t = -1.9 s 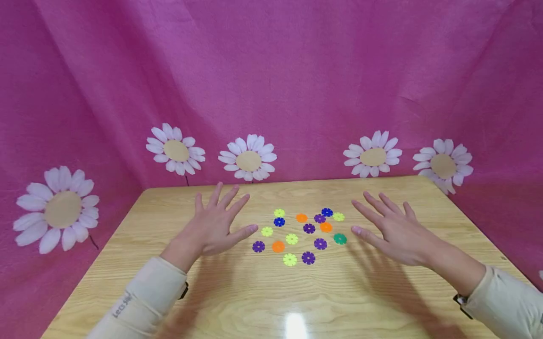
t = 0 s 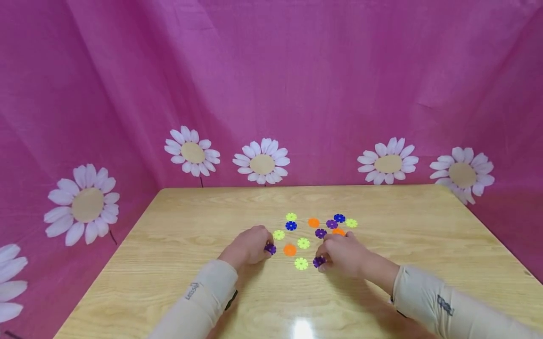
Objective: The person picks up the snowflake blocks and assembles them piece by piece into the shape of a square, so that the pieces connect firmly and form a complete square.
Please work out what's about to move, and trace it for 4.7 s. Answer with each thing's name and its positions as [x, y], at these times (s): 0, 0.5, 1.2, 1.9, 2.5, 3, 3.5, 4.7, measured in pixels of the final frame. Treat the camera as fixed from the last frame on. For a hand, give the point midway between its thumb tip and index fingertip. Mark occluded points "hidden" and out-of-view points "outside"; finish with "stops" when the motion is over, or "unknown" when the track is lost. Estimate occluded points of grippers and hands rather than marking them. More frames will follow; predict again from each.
purple snowflake block: [270, 250] [270, 250] [284, 237] [294, 234] [294, 234] [295, 234] [294, 234] [293, 229]
purple snowflake block: [319, 262] [321, 262] [314, 236] [308, 232] [305, 233] [306, 232] [304, 232] [303, 228]
left hand: [274, 249] [275, 246] [287, 231] [296, 227] [298, 228] [299, 227] [299, 227] [294, 223]
right hand: [321, 262] [323, 256] [318, 233] [313, 230] [311, 232] [311, 232] [310, 232] [333, 244]

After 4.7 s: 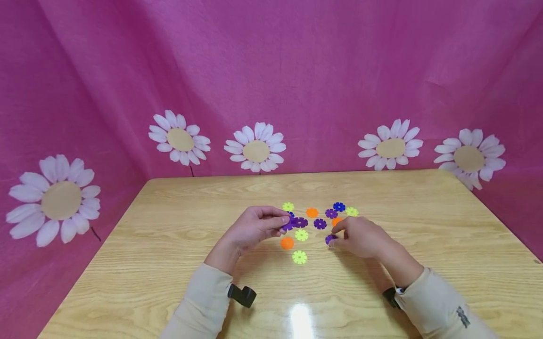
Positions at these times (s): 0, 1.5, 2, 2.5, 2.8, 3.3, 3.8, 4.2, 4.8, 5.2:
purple snowflake block: [331, 240] [323, 226] [320, 222] [317, 224] stops
right hand: [332, 237] [331, 228] [324, 219] [321, 220] [320, 222] stops

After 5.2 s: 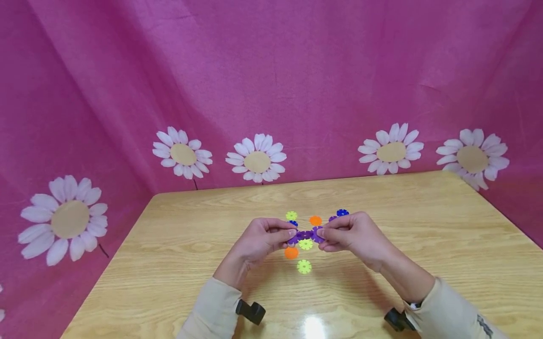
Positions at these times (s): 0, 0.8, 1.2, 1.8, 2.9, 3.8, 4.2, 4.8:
left hand: [298, 228] [300, 230] [299, 228] [297, 226] [298, 226] [310, 230] stops
right hand: [322, 232] [322, 231] [322, 231] [322, 227] [320, 227] [323, 230] [325, 227] [359, 241]

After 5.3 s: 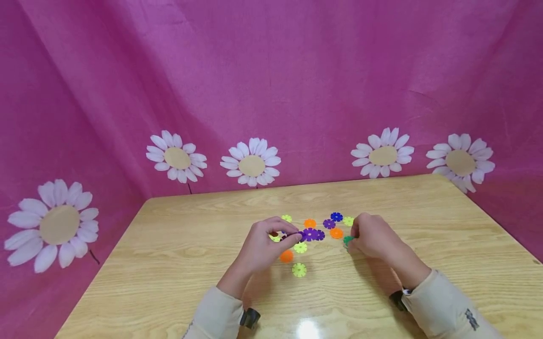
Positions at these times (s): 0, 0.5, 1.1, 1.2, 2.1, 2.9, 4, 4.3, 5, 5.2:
green snowflake block: [349, 240] [326, 227] [322, 230] [321, 232] [319, 233] [316, 233] [311, 234] stops
right hand: [350, 239] [330, 226] [324, 230] [323, 231] [320, 232] [318, 231] [314, 233] [315, 235] [337, 228] [336, 228]

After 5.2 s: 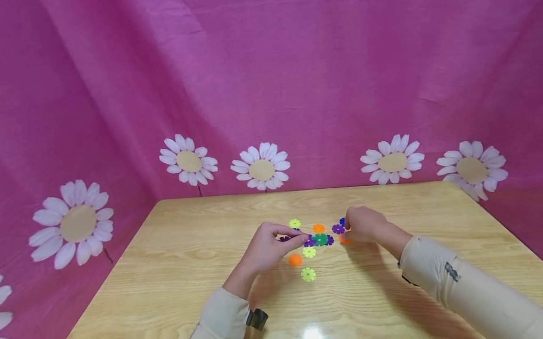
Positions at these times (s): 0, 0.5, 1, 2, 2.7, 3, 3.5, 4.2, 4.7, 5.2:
purple snowflake block: [283, 238] [283, 238] [282, 238] [282, 237] [280, 236] [281, 236] [278, 235] [284, 247] [289, 256] [287, 271]
purple snowflake block: hidden hidden hidden hidden hidden hidden hidden hidden [298, 251] [297, 264]
purple snowflake block: [309, 240] [309, 241] [307, 240] [307, 239] [306, 238] [307, 239] [304, 238] [310, 242] [309, 248] [308, 257]
green snowflake block: [320, 239] [320, 240] [318, 239] [318, 239] [317, 237] [318, 237] [314, 236] [319, 238] [318, 243] [316, 250]
orange snowflake block: [344, 239] [344, 236] [343, 236] [331, 237] [332, 236] [332, 237] [327, 236] [331, 236] [330, 240] [327, 245]
right hand: [346, 233] [345, 236] [344, 229] [335, 230] [336, 230] [335, 230] [331, 229] [333, 227] [331, 233] [327, 237]

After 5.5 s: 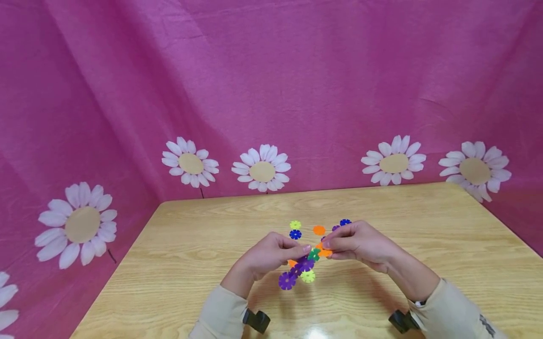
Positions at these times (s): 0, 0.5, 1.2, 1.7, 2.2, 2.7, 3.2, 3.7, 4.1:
purple snowflake block: [296, 271] [293, 280] [291, 274] [291, 271] [287, 270] [287, 269] [286, 265] [291, 264] [291, 264]
purple snowflake block: [305, 264] [301, 271] [300, 266] [298, 262] [294, 262] [294, 260] [292, 255] [296, 253] [297, 253]
green snowflake block: [314, 255] [310, 261] [309, 258] [305, 254] [302, 254] [303, 251] [299, 247] hidden hidden
orange snowflake block: [324, 250] [319, 253] [318, 251] [313, 244] [309, 244] [308, 243] [306, 240] [306, 233] [307, 233]
purple snowflake block: [336, 229] [336, 229] [336, 229] [336, 229] [336, 229] [337, 235] [329, 229] [320, 238] [320, 238]
left hand: [311, 248] [312, 255] [315, 250] [311, 245] [307, 244] [306, 243] [305, 239] stops
right hand: [324, 240] [318, 243] [319, 239] [336, 227] [340, 229] [340, 233] [334, 228] [324, 236] [324, 236]

